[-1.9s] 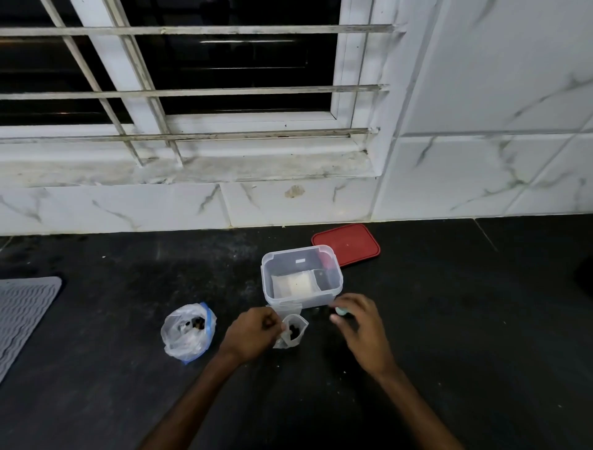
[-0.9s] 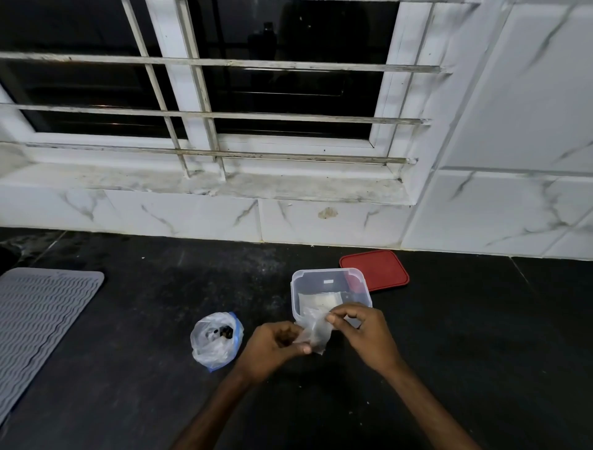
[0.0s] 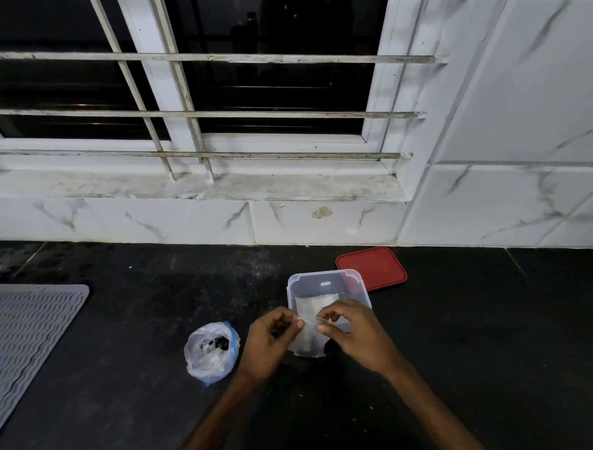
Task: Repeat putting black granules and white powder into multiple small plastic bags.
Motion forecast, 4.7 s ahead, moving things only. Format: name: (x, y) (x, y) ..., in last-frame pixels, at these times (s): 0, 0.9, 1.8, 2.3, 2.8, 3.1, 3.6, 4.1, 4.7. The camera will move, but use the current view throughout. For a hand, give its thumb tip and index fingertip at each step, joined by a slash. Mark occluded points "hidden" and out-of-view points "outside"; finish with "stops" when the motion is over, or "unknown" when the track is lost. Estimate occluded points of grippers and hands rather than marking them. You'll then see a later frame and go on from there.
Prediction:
small clear zip bag: (309, 338) (307, 335) (313, 331) (311, 354) stops
small clear zip bag: hidden hidden hidden hidden hidden hidden (330, 274) (290, 304) (298, 328)
left hand: (302, 323)/(302, 324) (298, 314)/(300, 314) (302, 336)/(306, 335) (286, 368)/(288, 369) (291, 336)/(292, 338) (278, 326)/(278, 329) (291, 306)/(292, 307) (312, 330)/(305, 281) (311, 345)/(310, 305)
right hand: (318, 326)/(317, 319) (302, 318)/(302, 316) (326, 303)/(325, 304) (315, 342)/(316, 341) (337, 297)/(342, 294) (335, 299)/(339, 285) (346, 274)/(345, 271) (324, 320)/(306, 321) (289, 350)/(282, 333)

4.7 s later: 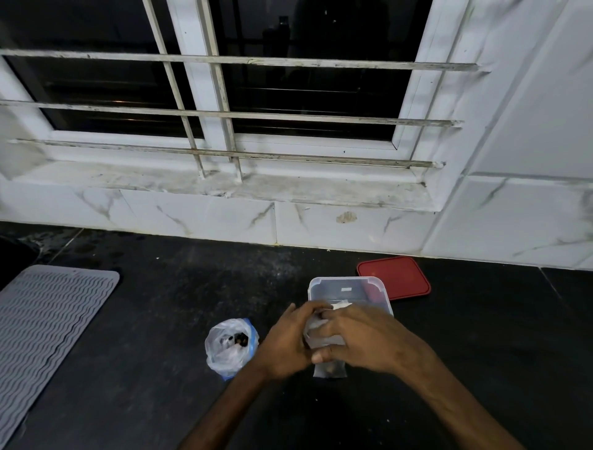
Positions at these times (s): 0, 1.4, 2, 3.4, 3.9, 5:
light blue plastic scoop: hidden (418, 354) (297, 345) (221, 345) (226, 352) (240, 361)
white and blue bag of black granules: (232, 347) (232, 347) (232, 347) (231, 350) (234, 355) (233, 361)
small clear zip bag: (320, 332) (330, 375) (327, 389) stops
left hand: (333, 350)/(334, 310) (357, 376)/(308, 346) (230, 340)/(194, 352) (214, 335)/(223, 338) (213, 338)/(216, 331) (219, 343)/(209, 339)
right hand: (313, 353)/(305, 335) (408, 357)/(415, 359) (291, 344)/(297, 344) (245, 343)/(246, 351) (251, 347)/(253, 357) (264, 353)/(263, 362)

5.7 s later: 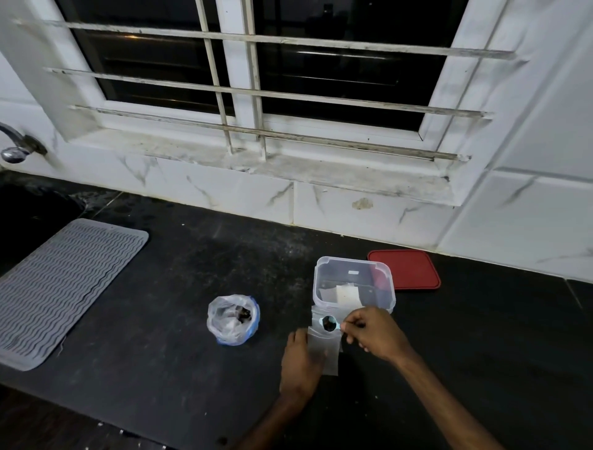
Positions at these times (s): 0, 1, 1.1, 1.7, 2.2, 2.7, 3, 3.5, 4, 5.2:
light blue plastic scoop: (335, 325) (340, 332) (337, 330) (345, 323) (257, 310) (242, 306) (243, 308) (248, 307) (250, 311) (267, 290)
small clear zip bag: (324, 354) (330, 346) stops
left hand: (325, 354)/(313, 334) (336, 351)/(330, 331) (337, 350)/(329, 331) (338, 344)/(325, 321) (223, 301)/(202, 297) (224, 316)/(210, 318) (230, 303)/(220, 303) (245, 307)/(238, 301) (238, 300)/(232, 300) (222, 300)/(211, 291)
right hand: (342, 325)/(344, 335) (345, 329)/(339, 325) (344, 330)/(338, 326) (349, 320)/(348, 320) (262, 309)/(258, 304) (247, 307)/(249, 302) (244, 310)/(249, 303) (255, 311)/(248, 318) (257, 312)/(250, 313) (278, 292)/(273, 293)

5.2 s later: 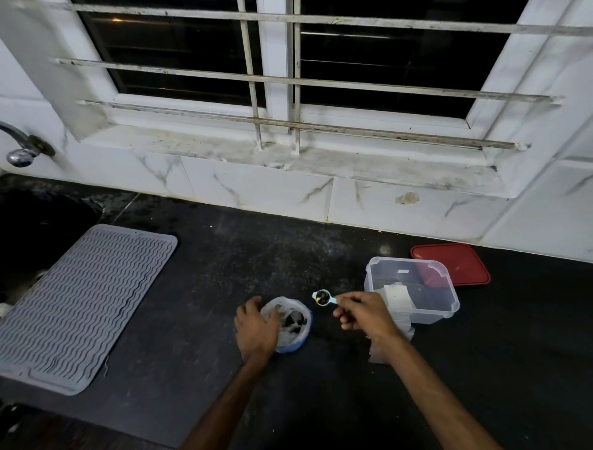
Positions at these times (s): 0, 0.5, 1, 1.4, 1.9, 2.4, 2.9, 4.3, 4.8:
light blue plastic scoop: (328, 299) (405, 311) (425, 331) (416, 340) (419, 336) (425, 319) (310, 317) (306, 323) (312, 323)
white and blue bag of black granules: (287, 325) (285, 323) (285, 323) (285, 323) (285, 323) (285, 323) (285, 323) (295, 315) (299, 315)
small clear zip bag: (381, 351) (381, 351) (391, 347) (395, 350) (399, 347) (398, 347) (393, 340) stops
left hand: (274, 309)/(259, 299) (399, 354)/(367, 325) (397, 353)/(383, 328) (405, 351)/(384, 325) (404, 351)/(385, 326) (394, 357)/(372, 321) (284, 321)/(251, 328) (296, 341)/(298, 327) (296, 325)/(296, 325)
right hand: (340, 300)/(334, 301) (415, 314)/(408, 315) (430, 329)/(424, 332) (410, 337)/(401, 329) (416, 334)/(405, 323) (424, 316)/(419, 314) (315, 314)/(309, 316) (317, 323)/(318, 335) (319, 322)/(316, 333)

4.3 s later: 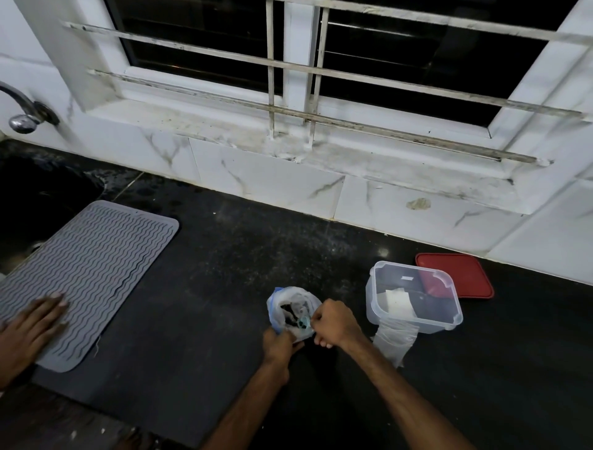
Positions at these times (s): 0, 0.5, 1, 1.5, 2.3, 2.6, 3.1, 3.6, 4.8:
light blue plastic scoop: (305, 322) (311, 322) (311, 318) (385, 312) (401, 339) (411, 334) (466, 352) (471, 351) (471, 351)
white and blue bag of black granules: (294, 313) (297, 313) (293, 310) (280, 315) stops
small clear zip bag: (393, 345) (393, 345) (393, 345) (393, 345) (396, 359) (399, 356) (412, 350) (426, 352) (415, 354)
left hand: (292, 339)/(295, 325) (293, 323)/(293, 323) (286, 317)/(282, 314) (365, 333)/(359, 317) (381, 339)/(385, 338) (379, 340)/(385, 341) (389, 328)/(395, 332) (411, 327)/(419, 333) (403, 328)/(402, 330)
right hand: (315, 323)/(316, 335) (318, 322)/(314, 333) (323, 319)/(316, 324) (399, 316)/(392, 320) (410, 341)/(402, 332) (420, 338)/(414, 334) (476, 357)/(470, 355) (432, 335)/(429, 324) (423, 336)/(425, 337)

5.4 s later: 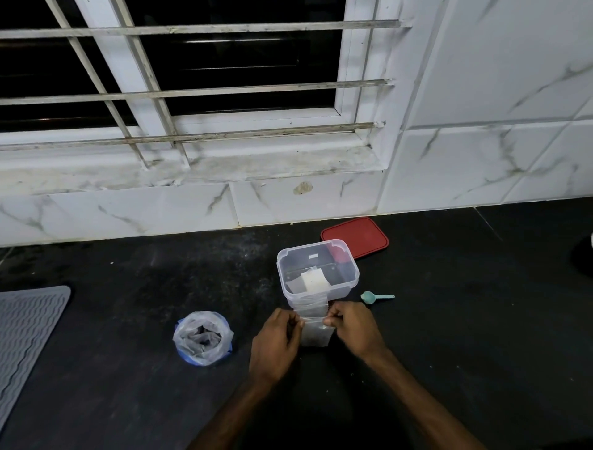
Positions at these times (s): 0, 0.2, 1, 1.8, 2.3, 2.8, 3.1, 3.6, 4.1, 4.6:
small clear zip bag: hidden hidden (303, 283) (299, 262) (288, 263) (292, 268) (287, 267) (292, 260) (280, 289) (307, 342)
left hand: (302, 322)/(301, 324) (298, 321)/(298, 325) (278, 288)/(276, 281) (301, 253)/(302, 259) (286, 259)/(291, 263) (282, 258)/(280, 262) (285, 256)/(284, 259) (280, 258)/(285, 257) (298, 292)/(282, 267) (326, 332)/(293, 320)
right hand: (324, 321)/(328, 323) (319, 320)/(324, 321) (317, 281)/(323, 265) (302, 257)/(302, 254) (291, 261)/(293, 254) (304, 253)/(302, 258) (293, 266)/(290, 260) (291, 263)/(298, 248) (286, 291)/(284, 272) (362, 288)/(362, 285)

